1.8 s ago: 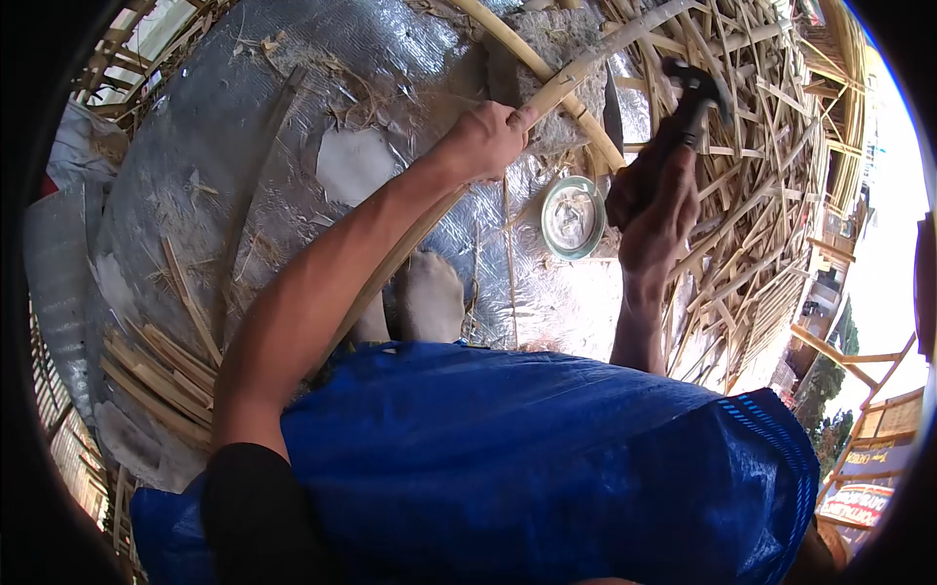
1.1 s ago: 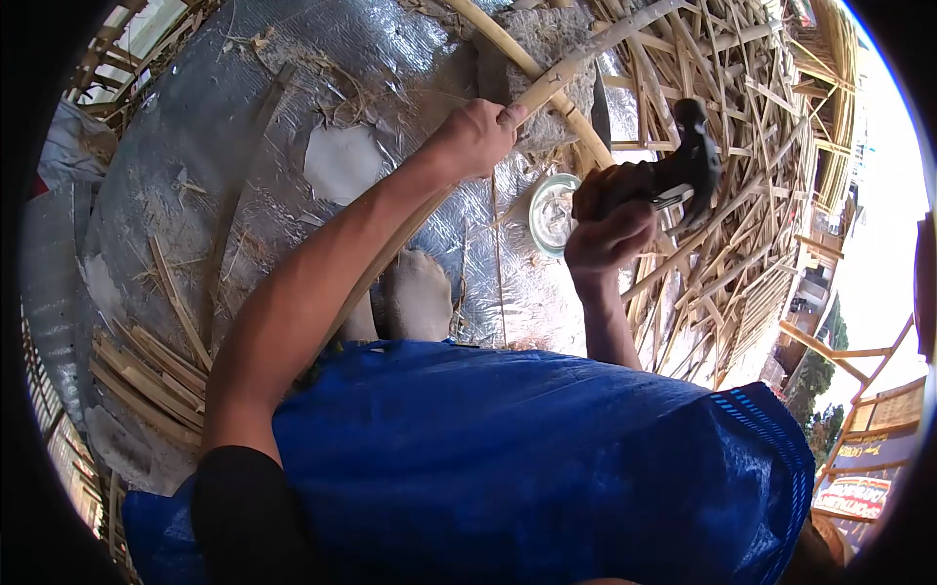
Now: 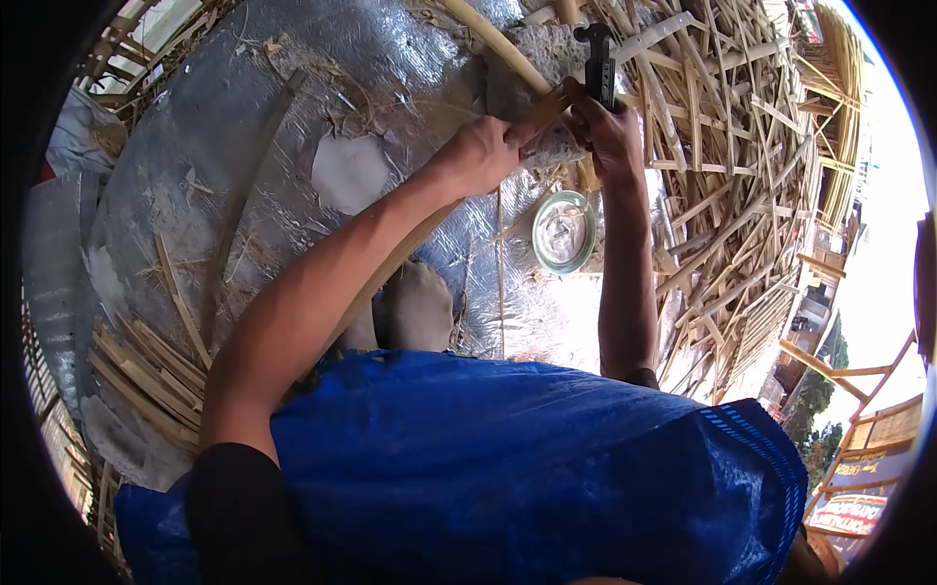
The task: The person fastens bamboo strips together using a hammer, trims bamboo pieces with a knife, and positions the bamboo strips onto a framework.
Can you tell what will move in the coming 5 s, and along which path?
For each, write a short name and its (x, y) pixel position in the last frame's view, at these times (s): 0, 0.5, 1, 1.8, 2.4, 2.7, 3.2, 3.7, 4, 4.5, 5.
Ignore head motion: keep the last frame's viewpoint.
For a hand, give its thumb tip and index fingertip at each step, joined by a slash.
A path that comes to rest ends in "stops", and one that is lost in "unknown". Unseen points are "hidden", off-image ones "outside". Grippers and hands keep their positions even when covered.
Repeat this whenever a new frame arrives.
black claw hammer: (599, 72) (600, 75) (642, 126) (710, 185) (647, 150) (649, 132) (582, 129) (626, 159) (614, 142) (694, 165) (605, 141)
left hand: (534, 129)/(506, 158) (534, 129)/(509, 158) (535, 126)/(508, 163) (531, 128)/(510, 157) (530, 127)/(500, 161) (534, 117)/(505, 154) (534, 126)/(512, 158) (535, 123)/(506, 156) (537, 124)/(511, 157) (535, 129)/(505, 159) (541, 126)/(515, 138)
right hand: (570, 82)/(573, 102) (567, 89)/(566, 102) (669, 134)/(611, 149) (723, 208)/(654, 206) (660, 168)/(606, 194) (659, 150)/(613, 184) (597, 144)/(573, 186) (621, 158)/(588, 185) (634, 146)/(592, 183) (681, 161)/(625, 191) (644, 145)/(601, 191)

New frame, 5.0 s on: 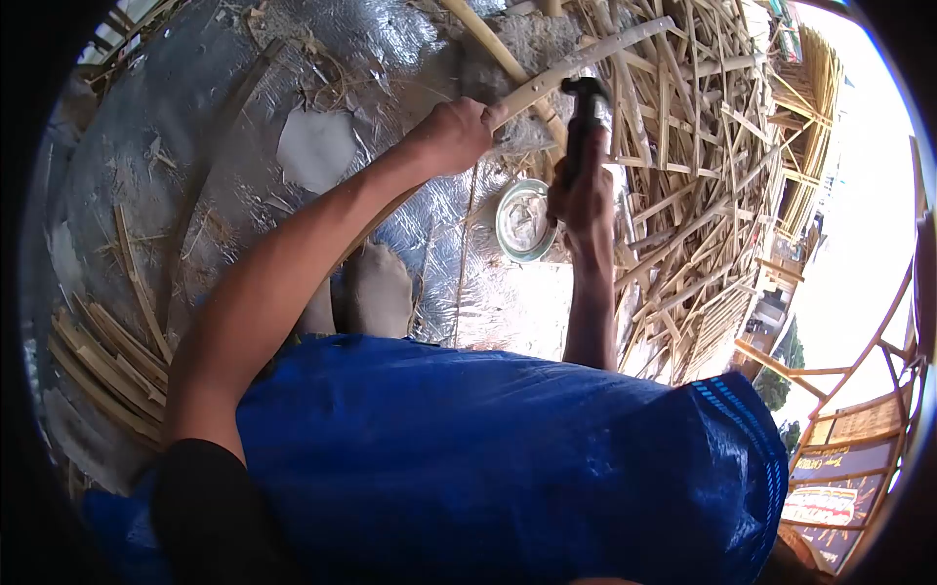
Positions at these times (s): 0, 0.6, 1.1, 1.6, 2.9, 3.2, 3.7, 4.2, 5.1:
black claw hammer: (583, 124) (578, 141) (432, 235) stops
bamboo strip frame with three crosspieces: (512, 104) (510, 106) (617, 60) hidden hidden hidden hidden hidden hidden
left hand: (514, 110)/(485, 121) (503, 104)/(470, 136) (611, 84)/(548, 111) unknown
right hand: (617, 134)/(570, 177) (602, 156)/(556, 190) (571, 227)/(552, 223) (759, 112)/(675, 168) (798, 307)/(808, 250) unknown

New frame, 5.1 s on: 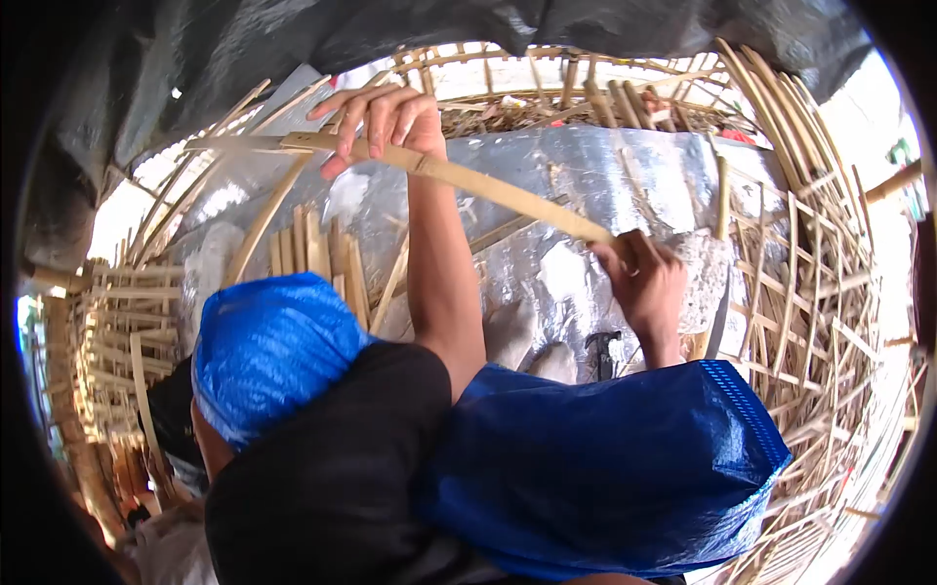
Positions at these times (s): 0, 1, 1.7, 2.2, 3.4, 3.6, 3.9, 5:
bamboo strip frame with three crosspieces: (410, 161) (755, 197) (826, 231) (846, 249) (859, 246) (856, 269) (847, 263) (855, 271)
left hand: (326, 178)/(310, 123) (754, 187)/(755, 234) (801, 270)/(784, 317) (806, 339)/(776, 348) (799, 323)/(771, 322) (784, 287)/(760, 326) (778, 284)/(754, 321) (777, 294)/(755, 314)
right hand: (590, 250)/(625, 253) (648, 388)/(627, 414) (704, 395)/(671, 405) (729, 353)/(703, 350) (777, 348)/(741, 350) (805, 341)/(769, 354) (815, 317)/(788, 332) (828, 333)/(800, 346)

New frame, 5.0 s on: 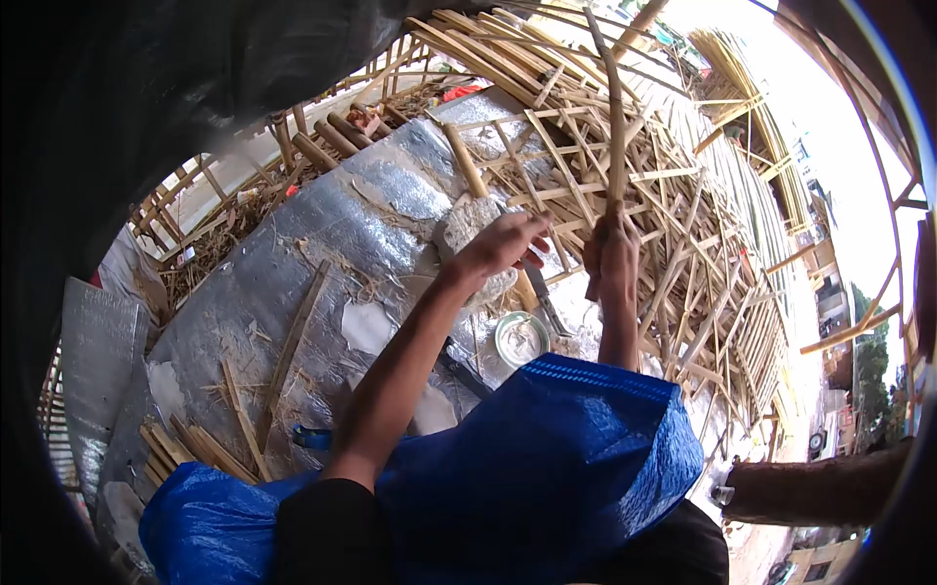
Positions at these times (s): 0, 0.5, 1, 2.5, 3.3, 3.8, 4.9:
bamboo strip frame with three crosspieces: (616, 139) (630, 158) (605, 159) (616, 160) (547, 169) (498, 176) (484, 168)
left hand: (550, 214)/(544, 241) (461, 167)/(461, 172) (365, 113)/(385, 132) (437, 174)/(458, 195) (561, 235)/(541, 258) (504, 238)/(494, 259) (498, 246)/(483, 257)
right hand: (625, 204)/(605, 234) (656, 286)/(637, 317) (689, 309)/(688, 344) (612, 231)/(589, 258) (530, 267)/(501, 274) (479, 289)/(465, 283) (468, 286)/(456, 286)

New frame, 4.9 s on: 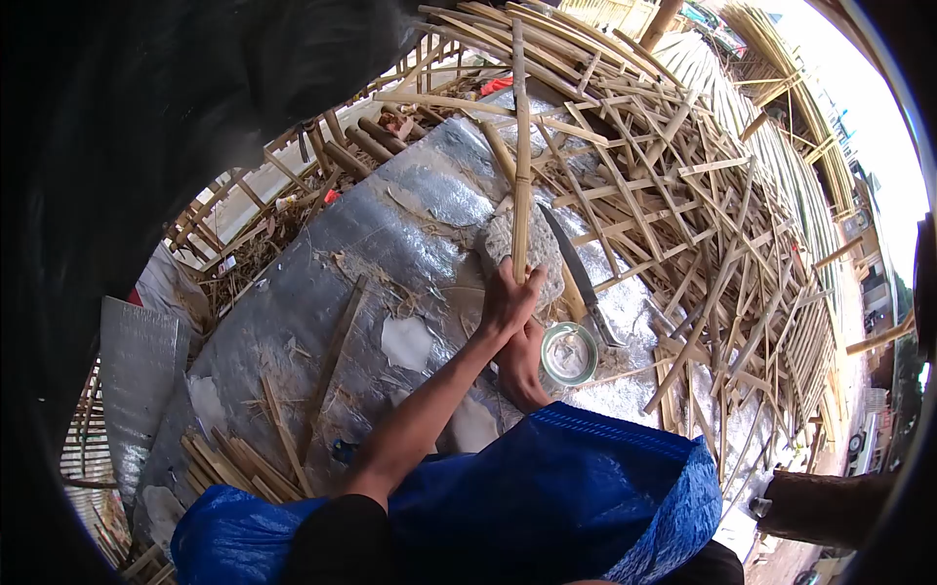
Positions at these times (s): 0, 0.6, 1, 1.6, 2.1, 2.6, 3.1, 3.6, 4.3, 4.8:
bamboo strip frame with three crosspieces: (523, 175) (576, 177) (541, 199) (579, 157) (578, 165) (522, 147) (494, 161) (495, 206) (430, 198) (442, 210)
left hand: (541, 261)/(525, 272) (560, 272)/(556, 278) (572, 227)/(572, 275) (563, 252)/(572, 260) (596, 266)/(608, 283) (533, 200)/(546, 243) (511, 219)/(522, 256) (508, 242)/(504, 277) (422, 259)/(393, 274) (427, 254)/(397, 273)
right hand: (510, 305)/(497, 303) (539, 322)/(541, 307) (553, 293)/(547, 294) (561, 304)/(559, 286) (565, 304)/(560, 290) (549, 277)/(539, 271) (528, 296)/(518, 297) (505, 326)/(488, 345) (549, 179)/(573, 171) (551, 207)/(571, 216)

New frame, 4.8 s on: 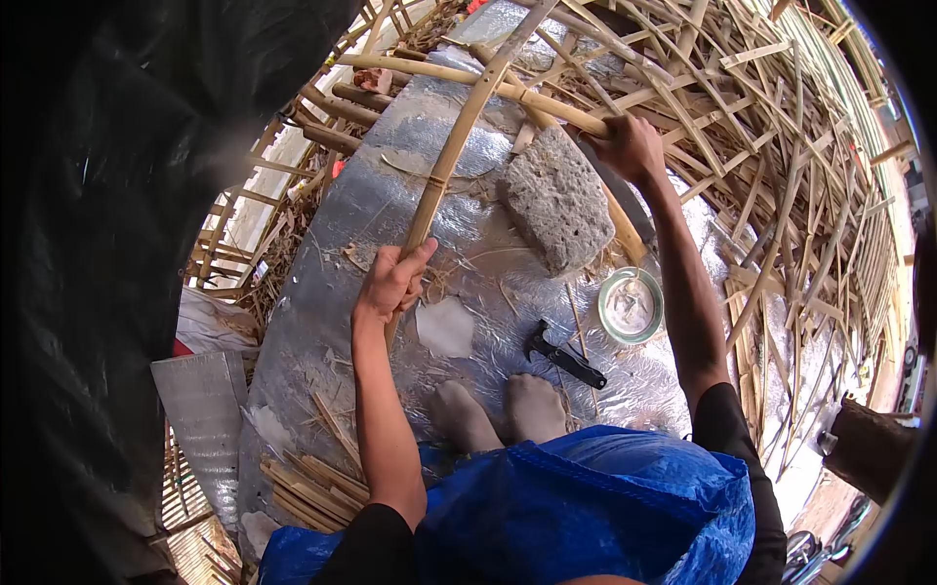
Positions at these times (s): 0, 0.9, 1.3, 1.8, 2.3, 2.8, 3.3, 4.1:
bamboo strip frame with three crosspieces: (438, 178) (451, 175) (529, 166) (558, 138) (556, 141) (508, 181) (519, 60) (490, 162)
left hand: (433, 242)/(404, 274) (451, 224)/(435, 256) (543, 226)/(535, 262) (592, 224)/(595, 252) (645, 245)/(618, 294) (595, 194)/(625, 266) (556, 185)/(613, 249) (511, 217)/(527, 255)
right hand: (578, 136)/(607, 142) (504, 354)/(515, 344) (558, 319)/(523, 302) (580, 304)/(557, 320) (599, 347)/(583, 355) (588, 352)/(571, 370) (599, 328)/(573, 347) (536, 304)/(523, 328)

